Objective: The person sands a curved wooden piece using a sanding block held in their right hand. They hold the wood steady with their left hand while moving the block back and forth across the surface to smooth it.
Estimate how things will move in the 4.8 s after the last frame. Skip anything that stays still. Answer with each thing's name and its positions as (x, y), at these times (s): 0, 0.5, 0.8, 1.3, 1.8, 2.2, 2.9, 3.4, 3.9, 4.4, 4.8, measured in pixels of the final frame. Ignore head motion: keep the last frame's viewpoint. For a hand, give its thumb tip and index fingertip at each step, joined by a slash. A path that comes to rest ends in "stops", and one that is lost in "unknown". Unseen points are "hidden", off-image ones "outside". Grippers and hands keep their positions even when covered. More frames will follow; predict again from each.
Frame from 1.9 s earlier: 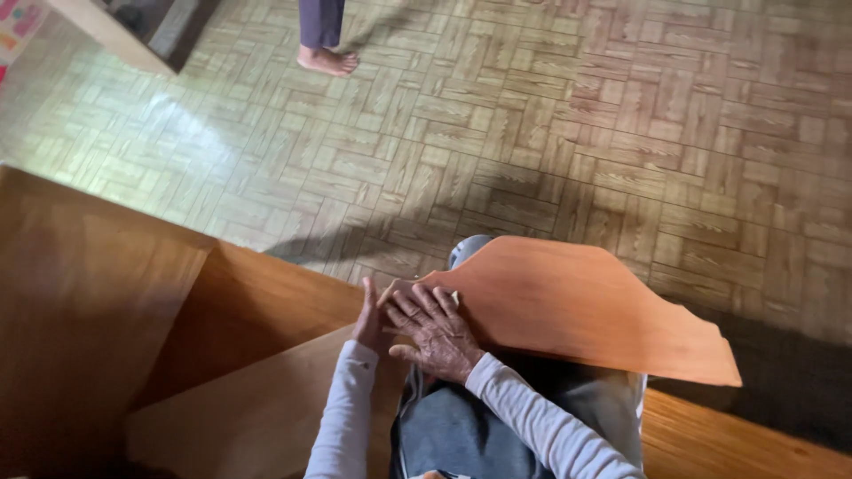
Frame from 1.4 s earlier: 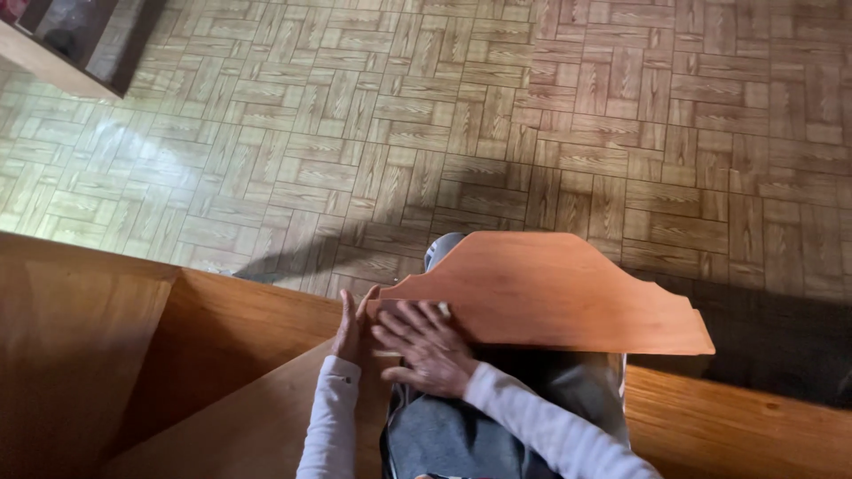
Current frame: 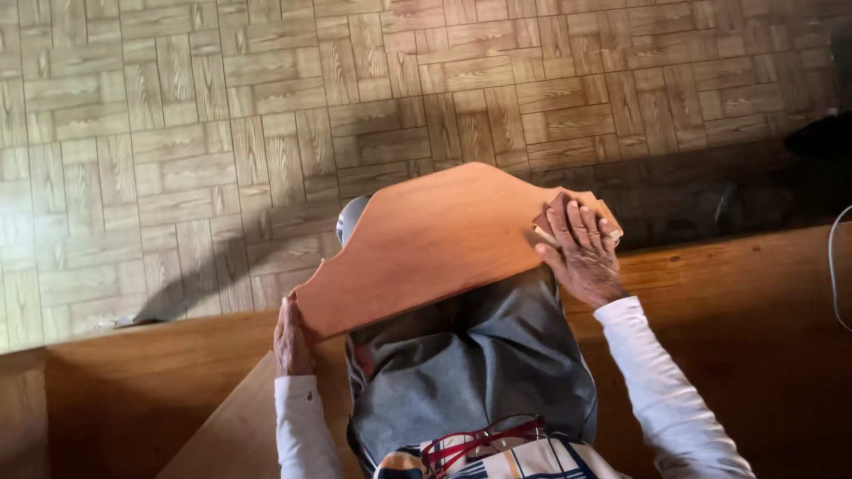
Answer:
curved wooden board: (446, 243) (449, 238) (457, 239) (450, 236) (447, 244) (442, 241) (444, 239) (428, 242) (445, 237) (441, 244) (443, 237)
sanding block: (572, 225) (320, 303) (466, 234) (463, 246) (600, 217) (462, 262) (399, 255) (535, 211) (429, 235) (587, 204) (435, 275)
left hand: (282, 296)/(291, 287) (300, 340)/(271, 290) (338, 290)/(318, 268) (364, 284)/(335, 254) (322, 274)/(285, 259) (305, 273)/(300, 270) (309, 288)/(300, 275) (290, 274)/(294, 281) (288, 271)/(301, 276) (287, 273)/(302, 274) (289, 268)/(307, 271)
right hand: (538, 251)/(552, 212) (298, 374)/(290, 316) (446, 262)/(442, 227) (440, 266)/(450, 230) (554, 230)/(581, 197) (437, 301)/(435, 256) (359, 303)/(368, 260) (543, 206)/(542, 190) (386, 268)/(408, 227) (550, 207)/(581, 181) (395, 321)/(412, 263)

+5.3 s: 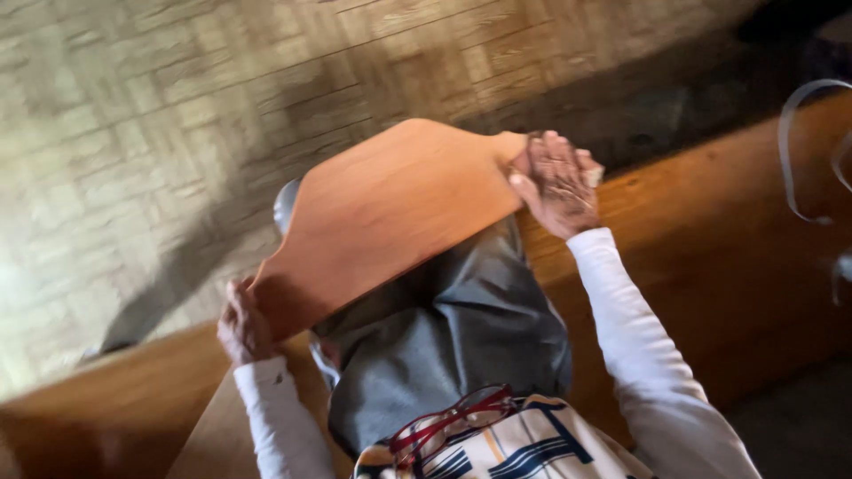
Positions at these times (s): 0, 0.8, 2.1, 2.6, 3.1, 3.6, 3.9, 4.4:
sanding block: (555, 165) (258, 302) (265, 320) (490, 169) (379, 218) (416, 181) (532, 156) (283, 258)
left hand: (233, 278)/(250, 276) (225, 298)/(254, 301) (213, 320)/(233, 286) (300, 279)/(265, 260) (246, 283)/(224, 263) (278, 277)/(254, 263) (239, 284)/(222, 265) (220, 301)/(204, 276)
right hand: (516, 182)/(538, 141) (253, 368)/(221, 311) (263, 395)/(227, 344) (459, 210)/(439, 186) (361, 267)/(340, 226) (389, 214)/(375, 186) (481, 167)/(505, 128) (264, 309)/(246, 261)

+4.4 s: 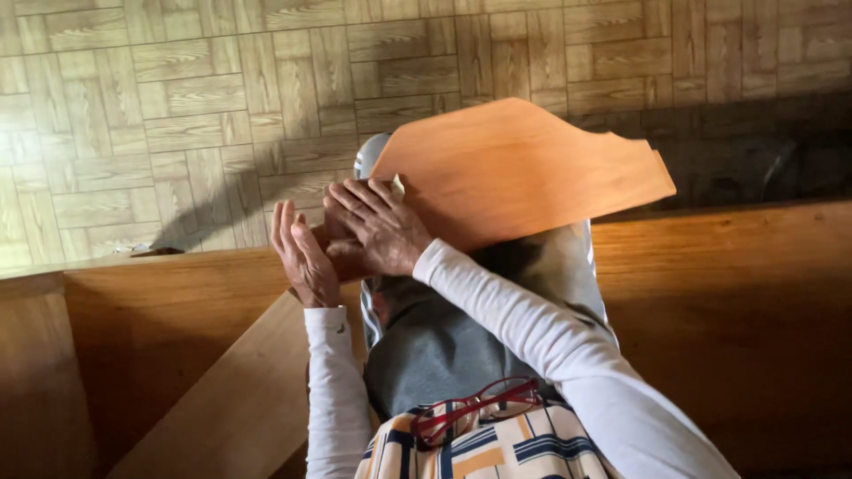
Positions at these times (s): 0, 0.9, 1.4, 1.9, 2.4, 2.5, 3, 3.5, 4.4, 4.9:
sanding block: (363, 206) (437, 182) (511, 138) (543, 190) (388, 174) (424, 144) (647, 193) (349, 257) (494, 197) (566, 177)
left hand: (300, 230)/(290, 203) (299, 230)/(294, 204) (322, 224)/(309, 203) (300, 229)/(291, 201) (326, 227)/(311, 215) (349, 224)/(319, 201) (337, 222)/(327, 202) (267, 236)/(289, 207) (307, 221)/(306, 207) (308, 224)/(315, 215)
right hand: (334, 250)/(329, 199) (401, 217)/(402, 173) (472, 154)/(487, 124) (477, 208)/(499, 164) (347, 206)/(350, 170) (388, 169)/(393, 139) (583, 199)/(617, 164) (326, 333)/(310, 276) (454, 236)/(461, 185) (509, 196)/(538, 154)

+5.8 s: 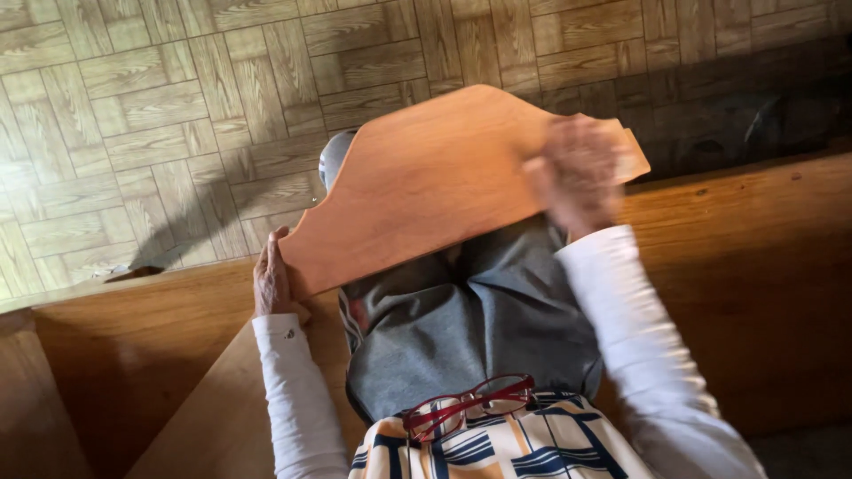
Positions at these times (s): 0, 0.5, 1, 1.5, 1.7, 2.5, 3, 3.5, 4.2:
sanding block: (580, 153) (524, 170) (289, 255) (487, 171) (608, 136) (404, 158) (454, 146) (437, 115) (356, 200)
left hand: (272, 231)/(284, 225) (239, 247)/(287, 223) (205, 285)/(259, 234) (344, 227)/(323, 199) (367, 229)/(331, 199) (309, 239)/(271, 217) (293, 242)/(256, 215) (306, 236)/(265, 215) (298, 235)/(261, 211)
right hand: (545, 155)/(572, 123) (480, 201)/(486, 148) (278, 339)/(250, 272) (453, 214)/(446, 169) (558, 150)/(571, 107) (368, 201)/(362, 169) (417, 163)/(432, 141) (392, 140)/(399, 105) (313, 251)/(312, 195)

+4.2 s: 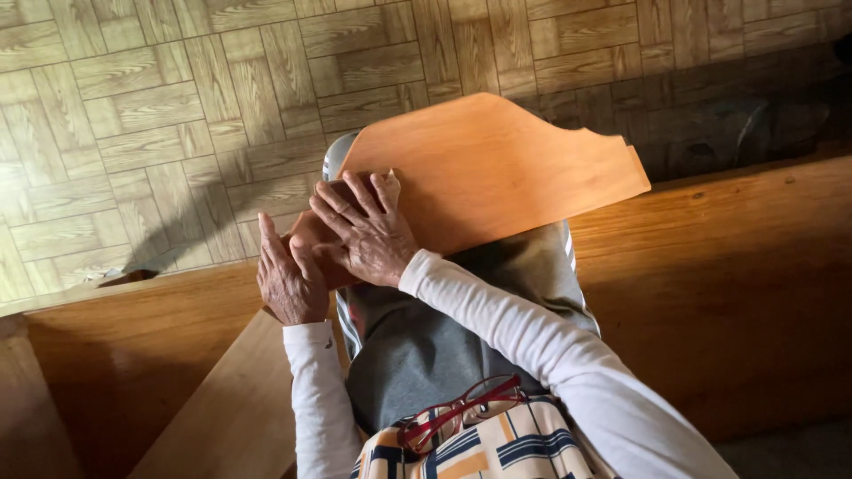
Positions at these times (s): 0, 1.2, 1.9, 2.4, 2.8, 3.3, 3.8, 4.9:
sanding block: (358, 202) (487, 112) (360, 171) (546, 151) (339, 197) (606, 158) (337, 211) (507, 187)
left hand: (299, 238)/(262, 213) (306, 234)/(271, 219) (287, 236)/(272, 222) (285, 237)/(269, 222) (271, 241)/(259, 221) (284, 239)/(268, 221) (268, 242)/(267, 223) (285, 241)/(271, 225)
right hand: (314, 254)/(313, 197) (437, 118)/(452, 97) (321, 215)/(319, 174) (496, 153)/(520, 119) (305, 241)/(298, 199) (555, 157)/(581, 122) (306, 263)/(295, 218) (467, 222)/(482, 170)

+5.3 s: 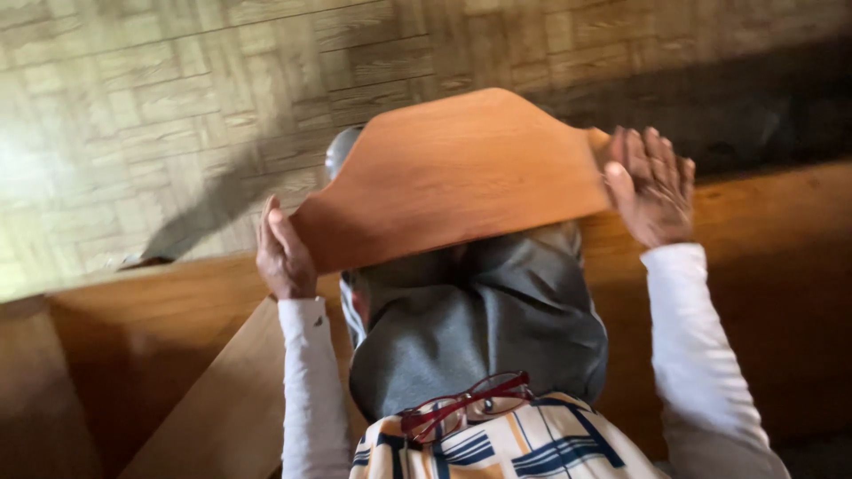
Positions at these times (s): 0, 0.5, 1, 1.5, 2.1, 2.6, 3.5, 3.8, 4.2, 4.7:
curved wooden board: (466, 181) (459, 176) (447, 180) (451, 171) (446, 175) (444, 178) (452, 172) (442, 173) (431, 177) (451, 167)
sanding block: (642, 162) (501, 198) (286, 259) (431, 206) (561, 177) (303, 235) (620, 155) (454, 159) (271, 231) (344, 242)
left hand: (272, 217)/(272, 198) (260, 239)/(268, 225) (218, 264)/(272, 213) (253, 251)/(271, 218) (247, 242)/(280, 222) (227, 255)/(279, 217) (348, 237)/(300, 210) (303, 256)/(260, 241) (249, 291)/(214, 270) (249, 248)/(251, 225)
right hand: (610, 172)/(631, 136) (473, 246)/(469, 189) (291, 328)/(252, 274) (413, 269)/(395, 215) (527, 218)/(531, 163) (301, 308)/(271, 247) (574, 181)/(592, 134) (427, 211)/(419, 159) (267, 300)/(242, 247) (347, 320)/(323, 266)

